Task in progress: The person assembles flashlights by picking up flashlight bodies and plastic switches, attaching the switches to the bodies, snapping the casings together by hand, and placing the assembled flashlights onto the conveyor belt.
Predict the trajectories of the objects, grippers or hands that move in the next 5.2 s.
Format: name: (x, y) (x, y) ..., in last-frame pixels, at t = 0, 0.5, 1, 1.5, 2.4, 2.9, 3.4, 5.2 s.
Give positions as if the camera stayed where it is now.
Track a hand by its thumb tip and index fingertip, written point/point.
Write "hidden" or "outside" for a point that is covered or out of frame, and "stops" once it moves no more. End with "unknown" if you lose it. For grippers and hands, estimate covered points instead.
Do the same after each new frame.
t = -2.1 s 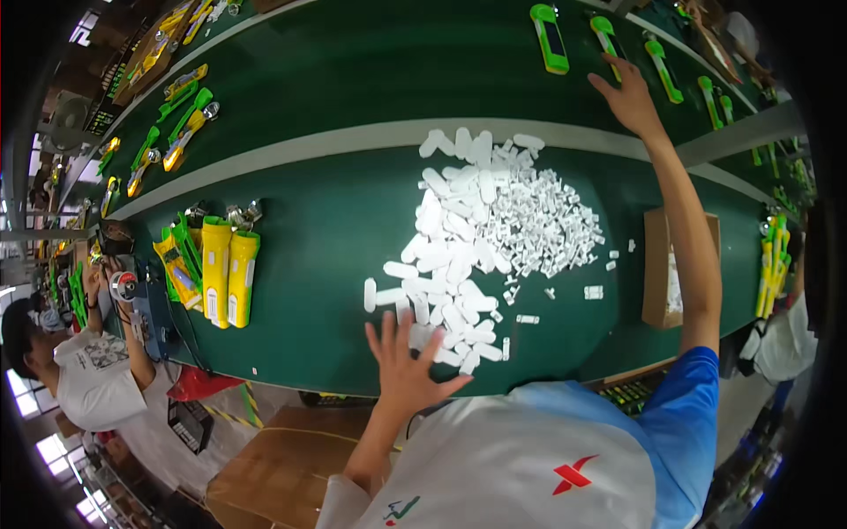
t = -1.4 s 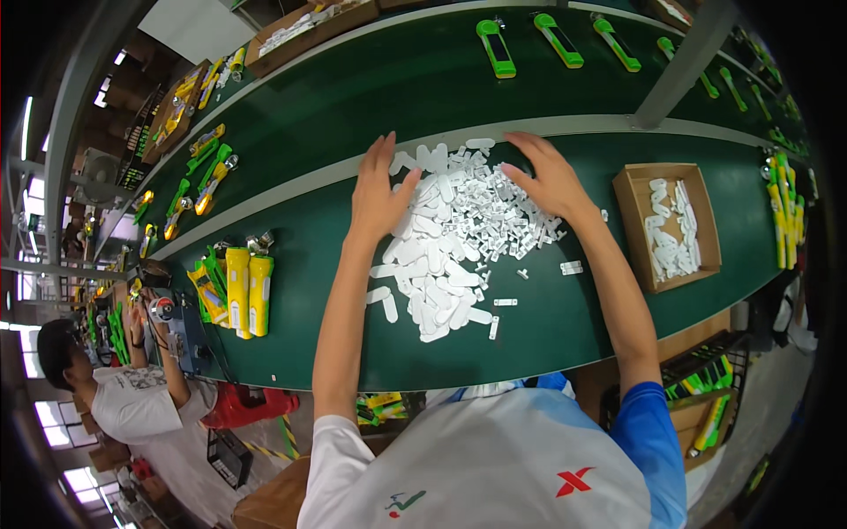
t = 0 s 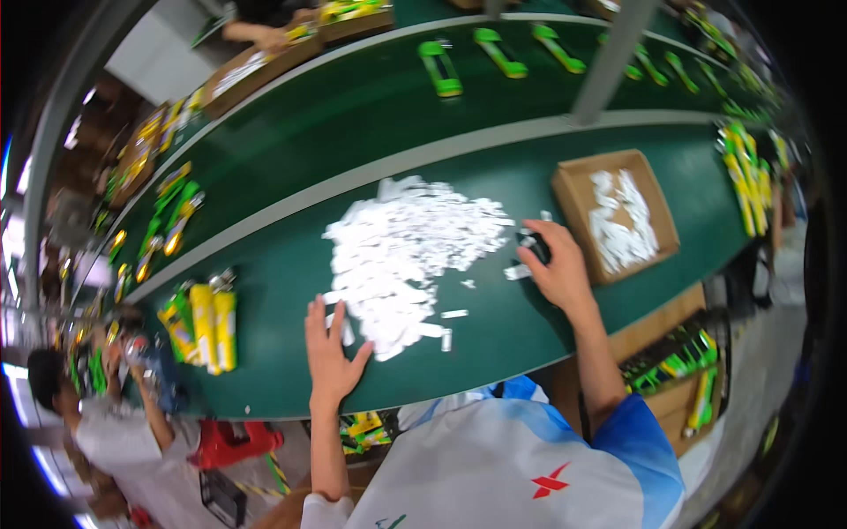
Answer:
yellow and green flashlight: (700, 401) (700, 401) (698, 405) (533, 299) (371, 305) (397, 212) (408, 178) (441, 198)
white oval plastic cover: hidden hidden hidden hidden (428, 295) (412, 195) (424, 178) (442, 194)
left hand: (366, 342)/(341, 302) (350, 303)/(339, 282) (463, 342)/(469, 337) (482, 322)/(496, 281) (373, 301)/(369, 284) (402, 218)/(385, 185) (423, 187)/(392, 155) (448, 207)/(431, 176)
right hand: (527, 252)/(532, 226) (689, 320)/(692, 315) (679, 415)/(694, 416) (554, 330)/(567, 291) (431, 295)/(433, 288) (424, 195)/(411, 168) (434, 173)/(437, 175) (443, 174)/(441, 134)

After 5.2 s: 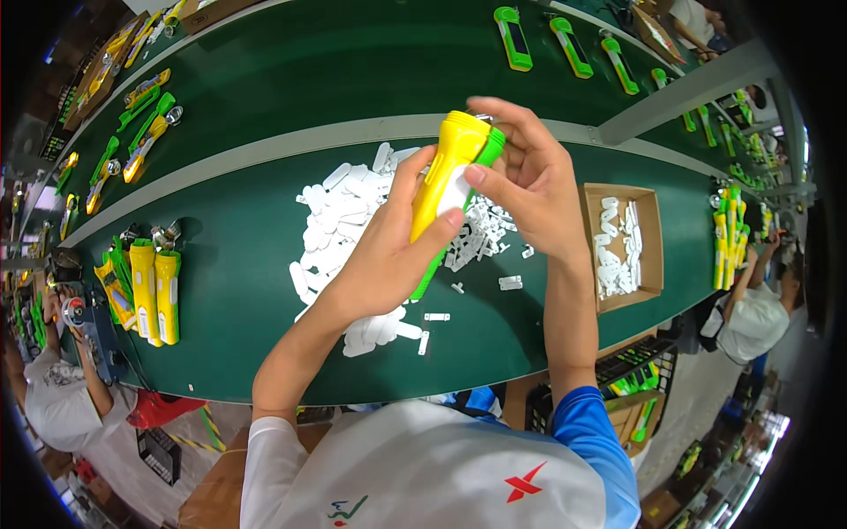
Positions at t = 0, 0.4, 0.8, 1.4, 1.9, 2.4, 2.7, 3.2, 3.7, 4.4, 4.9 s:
yellow and green flashlight: (450, 196) (446, 185) (479, 155) (479, 181) (480, 187) (451, 169) (442, 181) (436, 199) (458, 194) (491, 210) (494, 208)
white oval plastic cover: (454, 192) (448, 192) (496, 147) (503, 154) (496, 166) hidden hidden hidden (499, 149) (527, 159) (529, 159)
left hand: (462, 214)/(437, 160) (461, 241)/(431, 161) (448, 217)/(427, 169) (447, 225)/(423, 195) (438, 227)/(420, 191) (386, 175)/(384, 172) (362, 157)/(387, 190) (343, 148)/(376, 219) (419, 252)/(381, 163) (429, 274)/(411, 188) (432, 274)/(418, 186)
right hand: (465, 169)/(471, 115) (461, 163)/(460, 112) (521, 124)/(536, 80) (519, 146)/(518, 114) (512, 173)/(520, 130) (517, 136)/(502, 111) (509, 129)/(478, 123) (512, 150)/(471, 141) (507, 213)/(523, 111) (547, 218)/(551, 114) (551, 215)/(554, 113)

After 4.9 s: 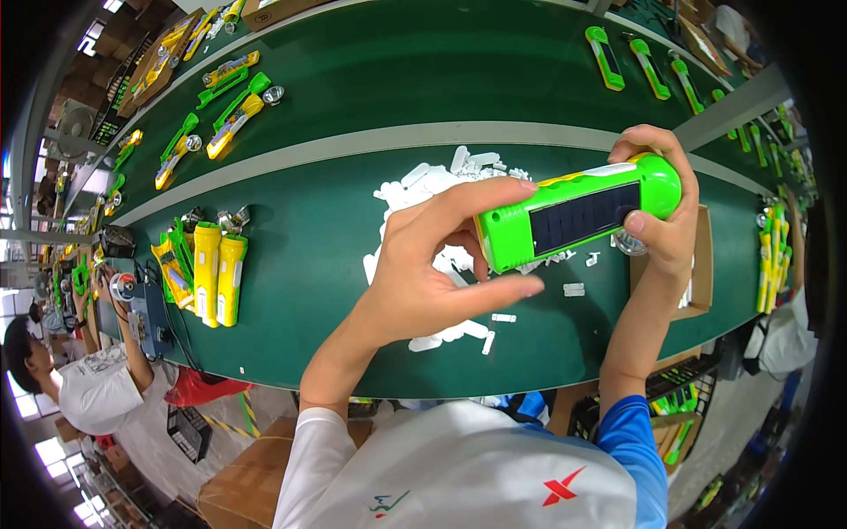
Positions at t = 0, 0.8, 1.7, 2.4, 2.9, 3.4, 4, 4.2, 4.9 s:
yellow and green flashlight: (578, 212) (582, 213) (497, 204) (446, 288) (447, 295) (458, 295) (450, 292) (429, 274) (455, 285)
small white plastic switch: hidden hidden hidden hidden hidden hidden (537, 266) (543, 256) (470, 288)
left hand: (521, 268)/(517, 186) (518, 244)/(508, 195) (504, 215)/(507, 207) (465, 286)/(453, 255) (416, 258)/(471, 251) (430, 255)/(478, 246) (417, 255)/(465, 274) (397, 234)/(448, 249) (428, 259)/(466, 247)
right hand: (625, 221)/(626, 129) (624, 219)/(626, 125) (601, 175)/(611, 124) (556, 263)/(561, 253) (559, 260)/(564, 252) (545, 268)/(550, 251) (543, 267)/(549, 260) (547, 260)/(551, 250) (475, 291)/(478, 282)

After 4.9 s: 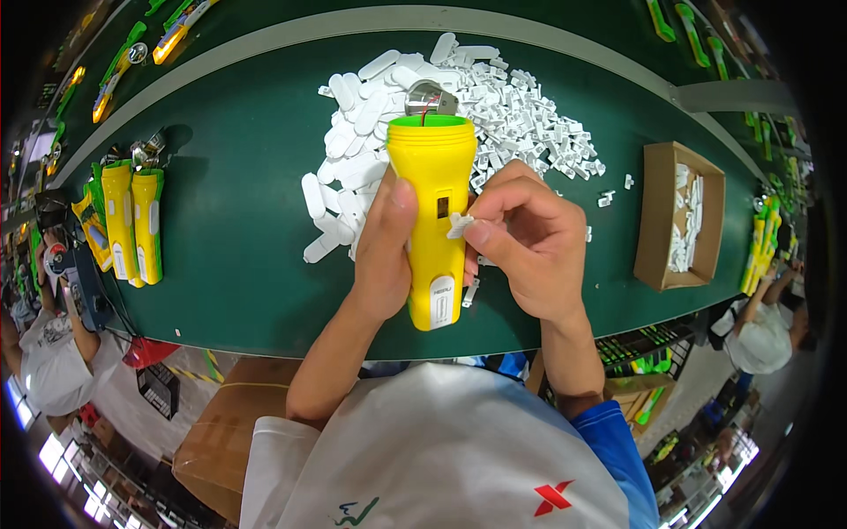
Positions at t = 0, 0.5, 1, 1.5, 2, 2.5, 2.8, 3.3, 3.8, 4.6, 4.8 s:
yellow and green flashlight: (434, 218) (446, 220) (465, 235) (490, 281) (469, 289) (445, 256) (436, 211) outside outside stops
yellow and green flashlight: (183, 26) (183, 26) (183, 26) (183, 26) (183, 26) (183, 26) (183, 26) (183, 26) (183, 26) (390, 48) (535, 209)
left hand: (394, 177)/(451, 162) (481, 214)/(456, 158) (495, 223)/(479, 179) (408, 177)/(415, 130) (401, 169)/(424, 156) (377, 153)/(386, 140) (330, 125)/(327, 117) (282, 134)/(277, 125) (309, 105)/(301, 98) (378, 132)/(344, 87) (488, 270)/(468, 223)
right hand: (467, 229)/(471, 217) (473, 217)/(487, 157) (483, 231)/(485, 162) (513, 257)/(465, 213) (489, 251)/(442, 262) (463, 286)/(440, 248) (460, 271)/(475, 220) outside outside (498, 199)/(470, 161) (519, 204)/(486, 169)

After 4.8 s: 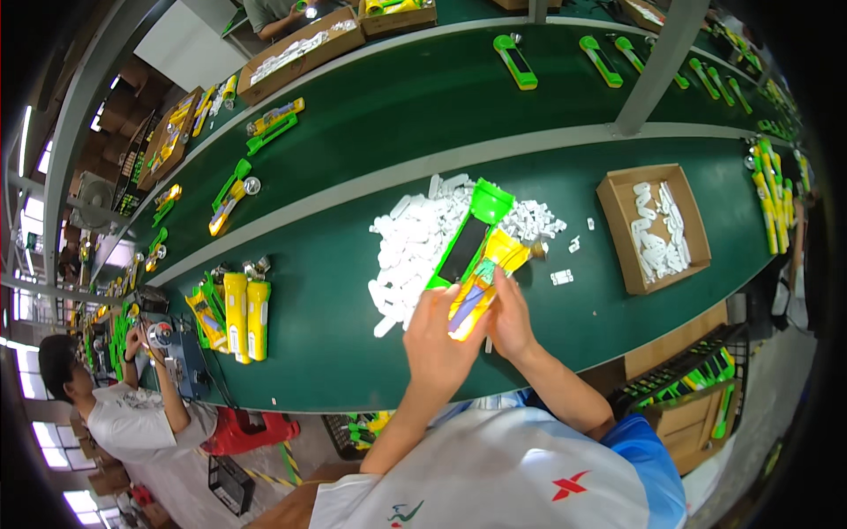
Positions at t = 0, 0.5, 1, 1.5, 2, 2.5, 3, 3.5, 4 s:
yellow and green flashlight: (476, 262) (467, 284) (480, 286) (458, 301) (381, 307) (396, 312) (395, 315) (391, 316) (418, 296)
white oval plastic cover: hidden hidden hidden hidden (475, 329) (475, 329) (475, 329) (477, 322) (441, 312)
left hand: (483, 314)/(460, 286) (423, 305)/(395, 284) (452, 324)/(454, 305) (425, 317)/(442, 309) (379, 327)/(382, 310) (375, 325)/(395, 312) (369, 325)/(396, 311) (364, 321)/(402, 309) (399, 308)/(427, 287)
right hand: (496, 270)/(475, 256) (494, 265)/(466, 259) (490, 266)/(461, 270) (457, 283)/(429, 290) (487, 334)/(482, 329) (527, 297)/(528, 289) (506, 323)/(508, 311) (484, 330)/(489, 321) (449, 325)/(442, 304)

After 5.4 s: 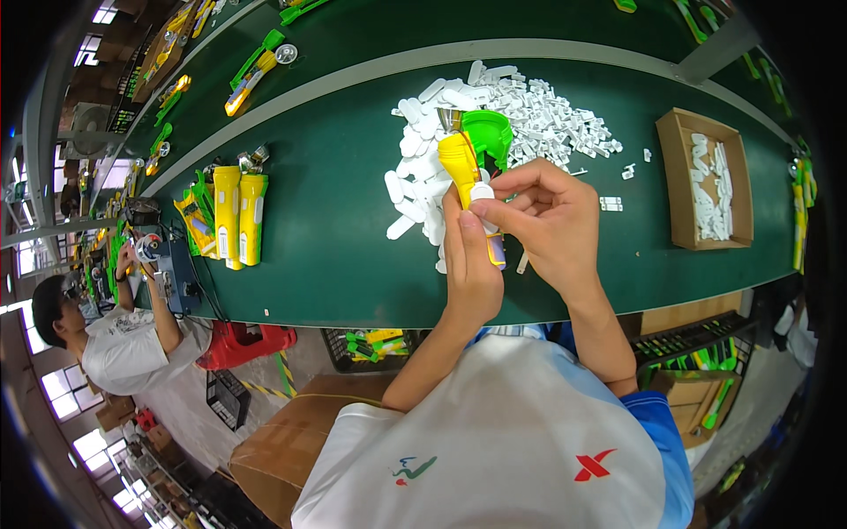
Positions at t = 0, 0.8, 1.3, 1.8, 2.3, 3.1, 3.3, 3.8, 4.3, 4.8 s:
yellow and green flashlight: (474, 185) (469, 196) (469, 193) (459, 202) (456, 195) (456, 184) (456, 192) (456, 194) (466, 205) (468, 212)
white oval plastic cover: (483, 201) (450, 195) (443, 198) (423, 201) (427, 208) (458, 205) (446, 204) (452, 207) hidden hidden
left hand: (460, 209)/(472, 175) (440, 200)/(467, 178) (439, 196)/(442, 165) (406, 194)/(444, 157) (400, 202)/(434, 162) (412, 187)/(430, 147) (397, 166)/(410, 127) (394, 174)/(386, 127) (482, 188)/(420, 145) (434, 177)/(431, 140)
right hand: (483, 207)/(486, 184) (500, 202)/(491, 180) (504, 208)/(503, 189) (505, 207)/(500, 179) (508, 216)/(499, 168) (492, 217)/(490, 172) (498, 221)/(495, 178) (500, 221)/(493, 175) (505, 252)/(499, 210) (503, 239)/(494, 239)

